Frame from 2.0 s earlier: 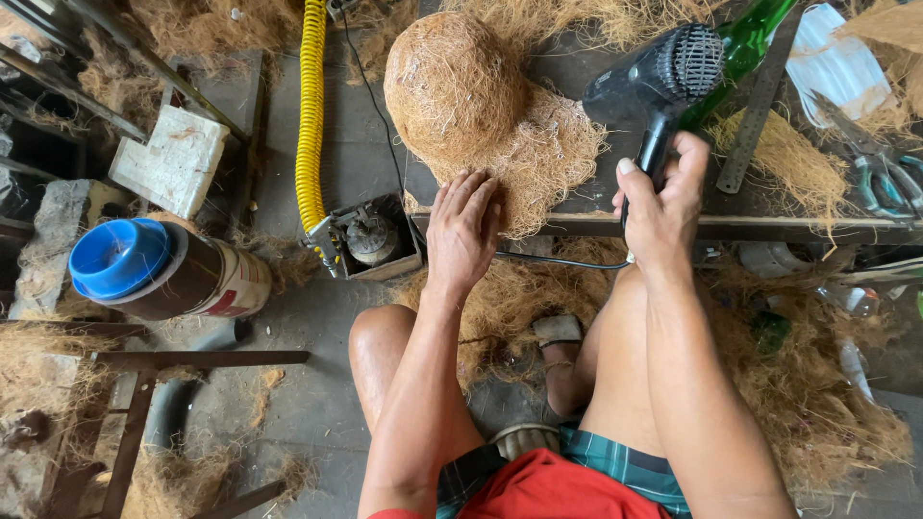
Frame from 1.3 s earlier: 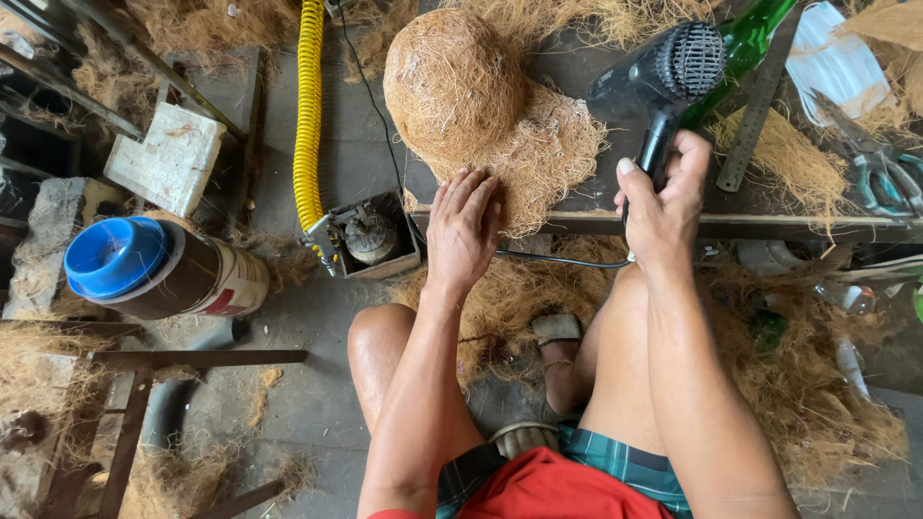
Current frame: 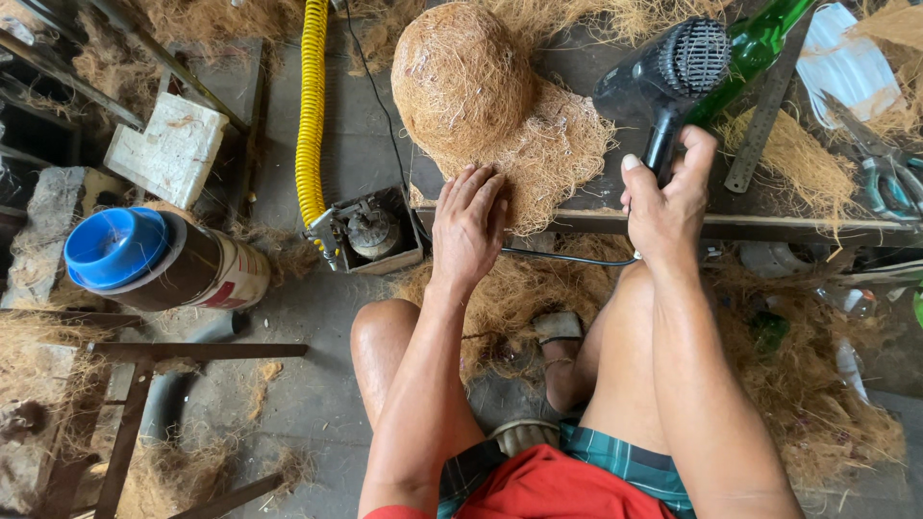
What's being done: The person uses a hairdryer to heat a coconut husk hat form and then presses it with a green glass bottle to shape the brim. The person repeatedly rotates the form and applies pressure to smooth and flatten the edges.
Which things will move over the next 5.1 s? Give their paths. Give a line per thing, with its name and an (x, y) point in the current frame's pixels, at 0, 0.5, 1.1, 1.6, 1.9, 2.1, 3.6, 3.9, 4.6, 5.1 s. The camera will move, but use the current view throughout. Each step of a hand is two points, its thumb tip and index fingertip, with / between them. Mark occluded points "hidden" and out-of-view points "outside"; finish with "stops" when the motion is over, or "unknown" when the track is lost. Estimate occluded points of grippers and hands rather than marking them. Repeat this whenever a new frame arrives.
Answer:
black hair dryer: (668, 79) (664, 78) (662, 79) (590, 115) (589, 107) (598, 92) (549, 112) (592, 93) (644, 89) (689, 85)
coconut fiber hat form: (490, 111) (490, 111) (490, 111) (490, 111) (490, 111) (490, 111) (490, 111) (490, 111) (530, 135) (494, 148)
left hand: (505, 201)/(503, 177) (504, 202)/(502, 177) (505, 202)/(503, 177) (505, 201)/(503, 177) (506, 200)/(502, 176) (504, 198)/(501, 175) (513, 215)/(509, 187) (541, 233)/(549, 208) (506, 138)/(520, 18) (456, 141)/(437, 25)
right hand: (635, 159)/(667, 132) (632, 158)/(663, 131) (630, 161)/(661, 134) (585, 195)/(607, 159) (591, 191)/(608, 154) (594, 184)/(610, 148) (568, 193)/(571, 171) (620, 171)/(598, 145) (661, 174)/(638, 143) (704, 174)/(676, 140)

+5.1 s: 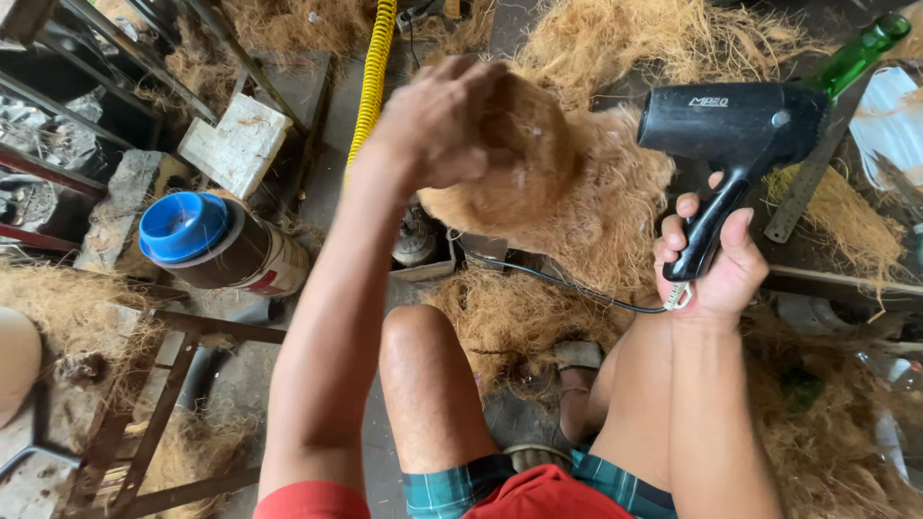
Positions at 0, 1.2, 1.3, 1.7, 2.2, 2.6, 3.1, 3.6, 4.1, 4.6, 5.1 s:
black hair dryer: (736, 133) (725, 143) (717, 137) (709, 137) (698, 142) (693, 137) (730, 134) (695, 139) (690, 176) (668, 213) (674, 217)
coconut fiber hat form: (541, 173) (580, 195) (579, 188) (568, 184) (568, 184) (568, 184) (586, 186) (518, 127) (535, 125) stops
loose pile of coconut fiber: (642, 43) (642, 43) (642, 43) (642, 43) outside outside (624, 64) stops
left hand: (509, 162)/(504, 59) (590, 175)/(539, 129) (584, 151)/(556, 120) (595, 86)/(609, 90) (624, 5)/(620, 20) outside (566, 232)/(590, 147) (551, 128)/(494, 81) (461, 194)/(440, 173) (453, 242)/(446, 226) (532, 264)/(511, 217)
right hand: (743, 217)/(718, 183) (723, 226)/(717, 196) (713, 222)/(713, 193) (704, 216)/(704, 197) (703, 202)/(695, 192) (696, 197)/(693, 193) (708, 215)/(722, 191) (680, 224)/(695, 197) (672, 261)/(692, 232) (651, 293)/(672, 263) (623, 291)/(646, 267)

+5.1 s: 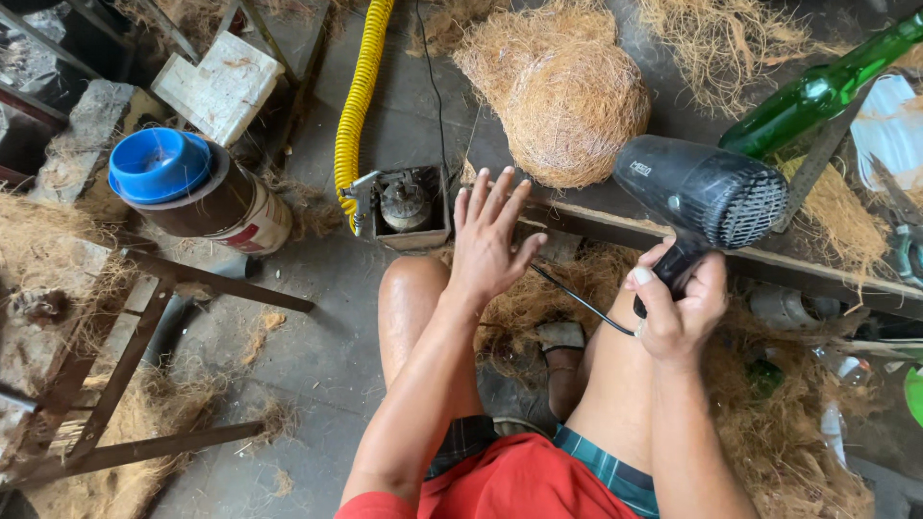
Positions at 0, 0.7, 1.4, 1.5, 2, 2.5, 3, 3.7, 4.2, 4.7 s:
black hair dryer: (698, 195) (684, 195) (663, 196) (667, 195) (668, 190) (638, 159) (643, 164) (719, 13) (690, 37) (613, 41)
right hand: (638, 266)/(663, 244) (637, 262)/(652, 248) (627, 265)/(649, 243) (628, 265)/(651, 245) (628, 261)/(650, 239) (604, 229)/(628, 219) (604, 231)/(626, 224) (682, 118)/(698, 98) (660, 142)/(675, 118) (599, 150)/(618, 140)

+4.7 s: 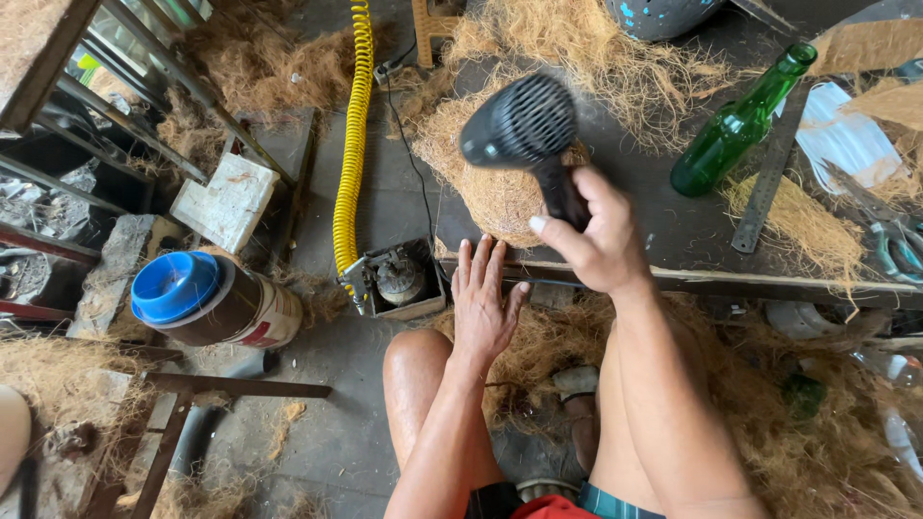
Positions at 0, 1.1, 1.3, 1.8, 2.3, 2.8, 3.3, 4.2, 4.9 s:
black hair dryer: (525, 130) (573, 137) (582, 143) (618, 143) (641, 139) (645, 130) (608, 141) (596, 146) (583, 154)
coconut fiber hat form: (498, 176) (498, 176) (498, 176) (521, 170) (477, 174) (502, 169) stops
left hand: (527, 287)/(503, 245) (529, 285)/(504, 246) (509, 251)/(475, 208) (544, 242)/(505, 149) (545, 199)/(453, 157) (538, 241)/(505, 201) (580, 254)/(558, 213) stops
right hand: (536, 221)/(553, 208) (587, 224)/(603, 215) (597, 234)/(609, 222) (636, 230)/(642, 213) (649, 236)/(652, 206) (641, 219)/(659, 209) (614, 226)/(629, 212) (605, 231)/(619, 216) (607, 234)/(618, 220)

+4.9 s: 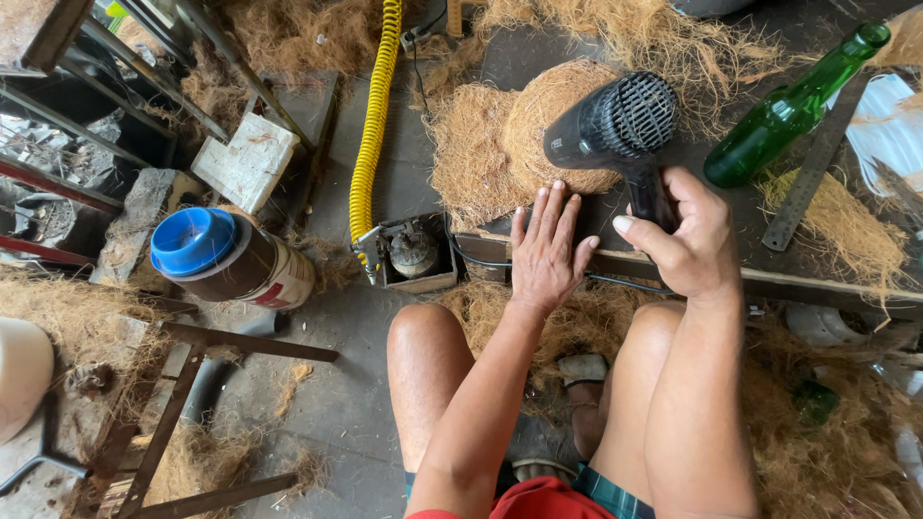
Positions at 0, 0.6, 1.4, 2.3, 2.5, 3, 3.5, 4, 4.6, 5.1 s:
black hair dryer: (616, 130) (636, 117) (728, 88) (602, 128) (589, 139) (613, 122) (688, 90) (601, 128) (660, 96) (595, 130)
right hand: (632, 216)/(645, 203) (623, 208)/(640, 200) (681, 174)/(705, 178) (614, 214)/(629, 203) (605, 221)/(618, 208) (607, 213)/(621, 203) (648, 184)/(670, 162) (610, 214)/(622, 198) (631, 191)/(651, 174) (603, 214)/(618, 202)

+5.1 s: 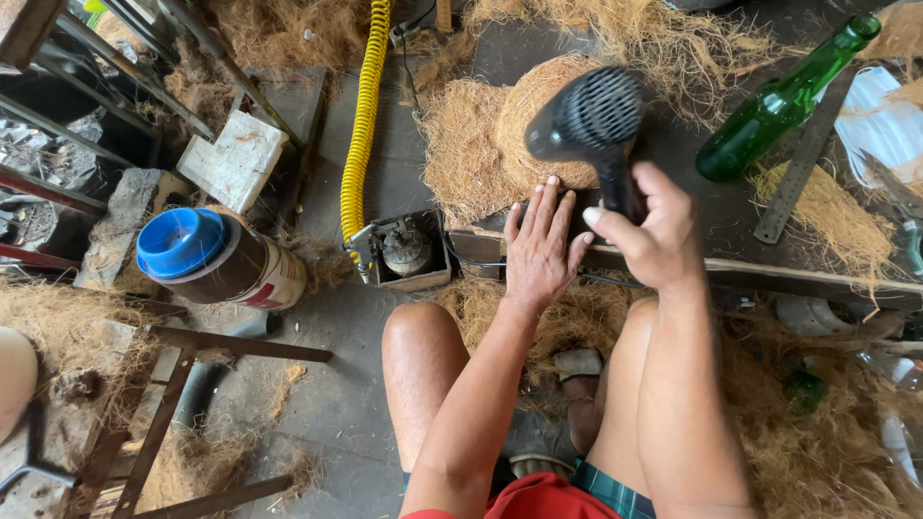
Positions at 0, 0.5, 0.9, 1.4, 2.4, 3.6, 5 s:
black hair dryer: (588, 124) (540, 155) (537, 158) (622, 103) (509, 150) (446, 158) outside
coconut fiber hat form: (513, 136) (513, 136) (513, 136) (513, 136) (513, 136) (513, 136) outside
left hand: (593, 236)/(572, 193) (582, 237)/(570, 197) (579, 238)/(570, 199) (592, 235)/(571, 194) (541, 263)/(530, 226) (488, 258)/(463, 212) (494, 32)/(523, 1)
right hand: (598, 208)/(613, 196) (567, 233)/(579, 214) (565, 235)/(577, 217) (607, 193)/(620, 180) (527, 212)/(530, 192) (487, 197)/(494, 173) (562, 133)/(583, 81)

